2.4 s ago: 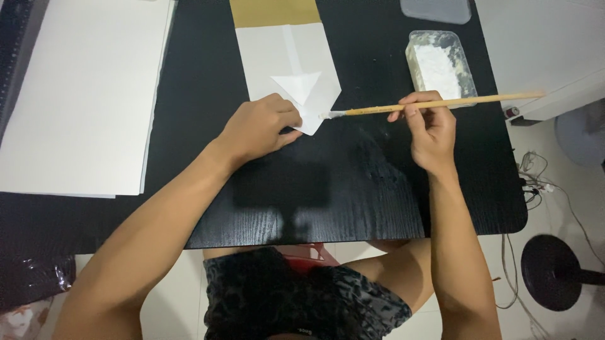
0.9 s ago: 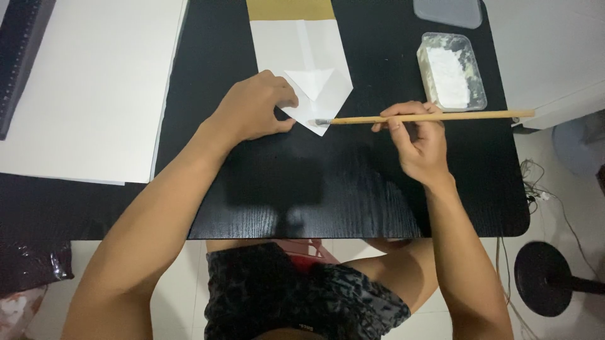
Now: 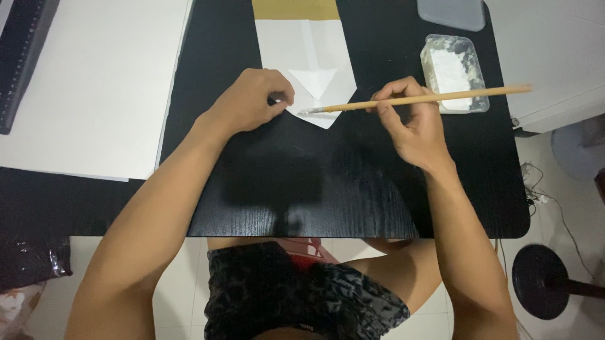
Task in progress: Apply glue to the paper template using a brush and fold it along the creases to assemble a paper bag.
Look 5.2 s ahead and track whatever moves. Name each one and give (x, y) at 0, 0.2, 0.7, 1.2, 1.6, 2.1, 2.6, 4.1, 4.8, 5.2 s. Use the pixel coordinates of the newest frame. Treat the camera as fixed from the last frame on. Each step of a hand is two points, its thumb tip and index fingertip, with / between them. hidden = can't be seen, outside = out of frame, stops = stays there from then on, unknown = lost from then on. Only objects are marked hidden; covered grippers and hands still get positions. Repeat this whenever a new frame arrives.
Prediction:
long wooden glue brush: (417, 99) (416, 102) (441, 102) (422, 108) (439, 109) (435, 111) (429, 111) (546, 94) (490, 116) (448, 122)
left hand: (287, 102)/(295, 98) (289, 100)/(295, 95) (288, 99)/(293, 98) (288, 101)/(288, 86) stops
right hand: (377, 99)/(374, 98) (378, 106)/(374, 102) (396, 103)/(393, 105) (380, 110)/(378, 112) (396, 106)/(393, 106) (395, 114)/(390, 111) (384, 114)/(381, 118) (520, 84)/(515, 87) (458, 108)/(457, 108) (416, 118)/(418, 118)

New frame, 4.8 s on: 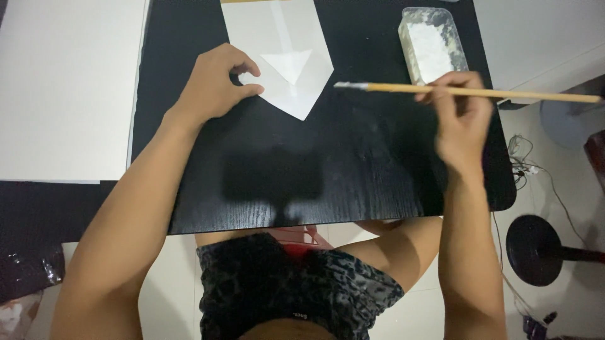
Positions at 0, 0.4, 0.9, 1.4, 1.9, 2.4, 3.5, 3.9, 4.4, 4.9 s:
long wooden glue brush: (467, 92) (424, 101) (423, 104) (527, 49) (534, 40) (534, 44) (428, 95) (431, 107) (547, 59) (553, 66)
right hand: (434, 85)/(434, 85) (392, 99)/(394, 99) (389, 100)/(390, 101) (520, 39)/(511, 48) (494, 38)/(485, 46) (508, 37)/(501, 45) (394, 92)/(391, 93) (391, 106)/(388, 106) (511, 52)/(508, 54) (518, 59)/(514, 60)

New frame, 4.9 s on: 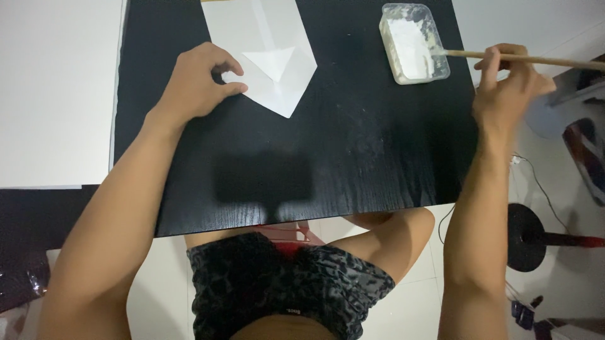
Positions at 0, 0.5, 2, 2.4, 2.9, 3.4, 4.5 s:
long wooden glue brush: (525, 59) (417, 93) (406, 102) (372, 97) (364, 86) (376, 79) (378, 99)
right hand: (492, 52)/(489, 53) (385, 90)/(380, 90) (369, 97)/(363, 99) (333, 96)/(329, 97) (325, 88)/(322, 84) (328, 83)/(327, 83) (338, 94)/(335, 100)

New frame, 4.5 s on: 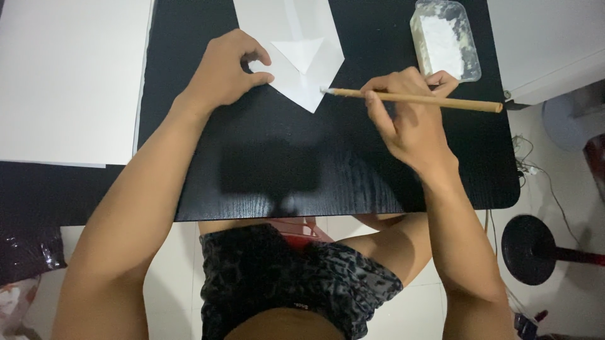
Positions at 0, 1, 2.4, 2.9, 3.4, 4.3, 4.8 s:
long wooden glue brush: (409, 98) (396, 90) (408, 85) (393, 81) (429, 95) (391, 91) (401, 103)
right hand: (368, 90)/(363, 96) (349, 90)/(346, 89) (358, 84)/(355, 80) (345, 77)/(342, 82) (373, 94)/(367, 99) (332, 90)/(333, 93) (343, 105)/(341, 112)

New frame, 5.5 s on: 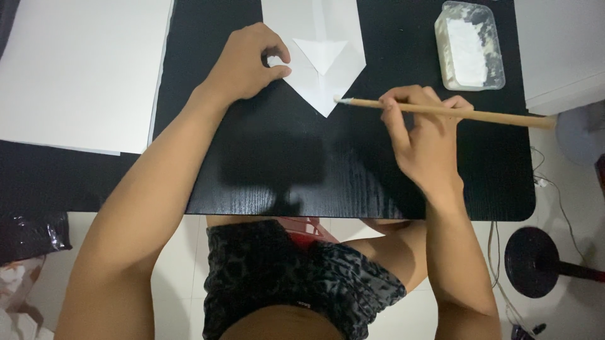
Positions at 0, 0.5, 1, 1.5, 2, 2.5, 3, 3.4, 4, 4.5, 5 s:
long wooden glue brush: (443, 111) (431, 104) (435, 106) (442, 107) (427, 145) (430, 162) (419, 139) (446, 139) (433, 136) (458, 131) (459, 143)
right hand: (387, 101)/(383, 105) (371, 93)/(366, 91) (372, 98)/(367, 106) (380, 100)/(371, 108) (389, 121)/(386, 123) (375, 133)/(373, 137) (366, 120)/(366, 129) (399, 113)/(395, 119) (376, 114)/(371, 116) (392, 112)/(388, 116) (402, 117)/(394, 125)

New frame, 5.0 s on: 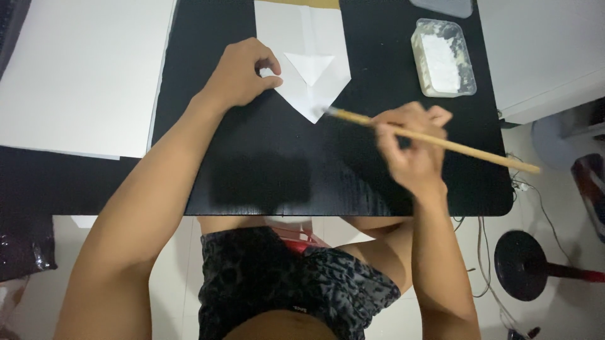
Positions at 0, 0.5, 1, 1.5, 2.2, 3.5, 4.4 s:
long wooden glue brush: (431, 140) (469, 91) (442, 102) stops
left hand: (281, 80)/(278, 75) (281, 71)/(284, 45) (285, 72)/(293, 58) (284, 75)/(293, 59) (288, 75)/(293, 64) (290, 102)/(291, 50) (310, 115)/(307, 73)
right hand: (382, 120)/(375, 129) (461, 86)/(458, 80) (431, 123)/(457, 112) (342, 145)/(337, 124) (300, 155)/(303, 111) (298, 113)/(310, 61) (324, 107)/(320, 78)

